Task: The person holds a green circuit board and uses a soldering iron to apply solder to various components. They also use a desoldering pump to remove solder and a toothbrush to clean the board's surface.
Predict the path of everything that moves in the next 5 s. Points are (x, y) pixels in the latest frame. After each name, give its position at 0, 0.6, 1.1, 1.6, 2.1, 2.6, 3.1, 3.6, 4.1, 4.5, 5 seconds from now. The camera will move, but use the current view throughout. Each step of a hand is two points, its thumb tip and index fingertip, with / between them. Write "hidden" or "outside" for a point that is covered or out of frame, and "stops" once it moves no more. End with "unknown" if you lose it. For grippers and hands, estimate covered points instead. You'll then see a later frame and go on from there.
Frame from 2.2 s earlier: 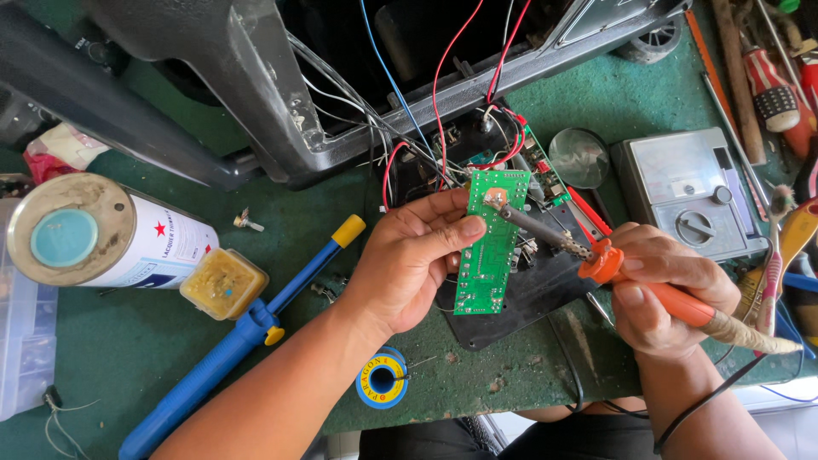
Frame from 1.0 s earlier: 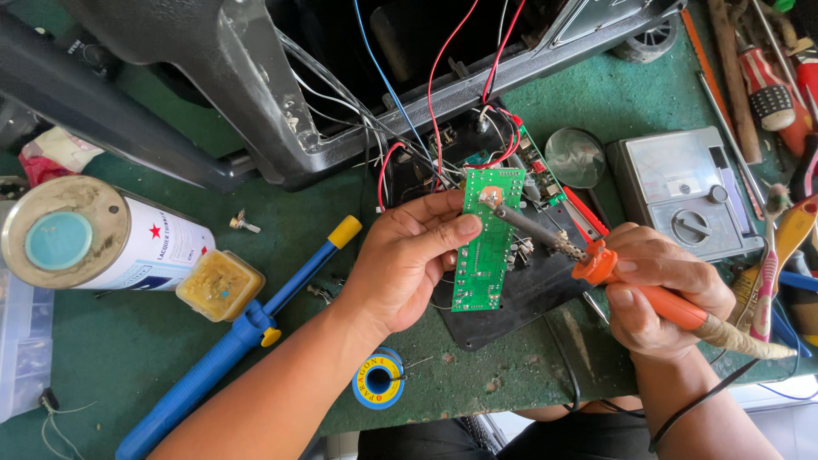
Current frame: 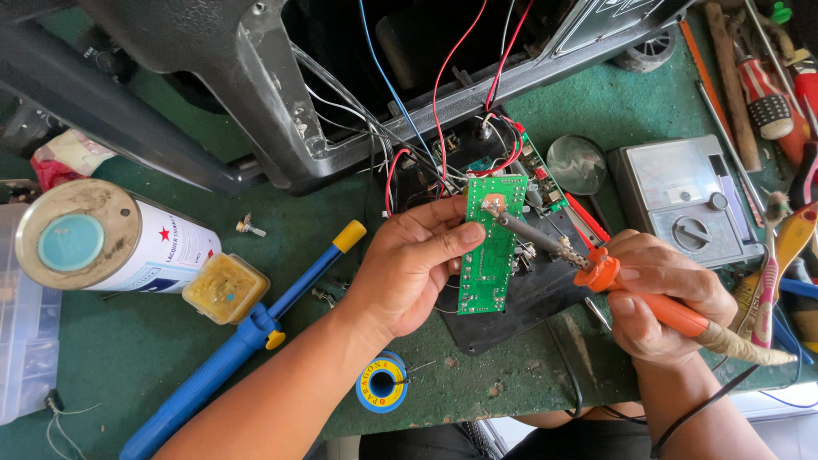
right hand: (626, 292)/(629, 278) (611, 300)/(617, 281) (621, 294)/(625, 279) stops

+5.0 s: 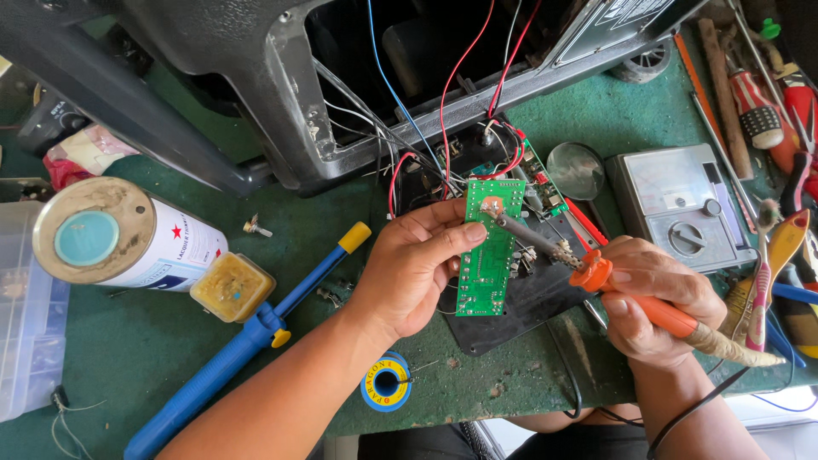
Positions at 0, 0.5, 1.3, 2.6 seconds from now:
orange-handled soldering iron: (611, 282) (611, 282) (613, 282) (682, 267)
left hand: (480, 231)/(490, 209) (480, 232)/(489, 207) (480, 234)/(485, 206) (495, 257)/(493, 218)
right hand: (619, 295)/(621, 282) (618, 294)/(619, 281) (618, 293)/(620, 279) (700, 304)/(713, 276)

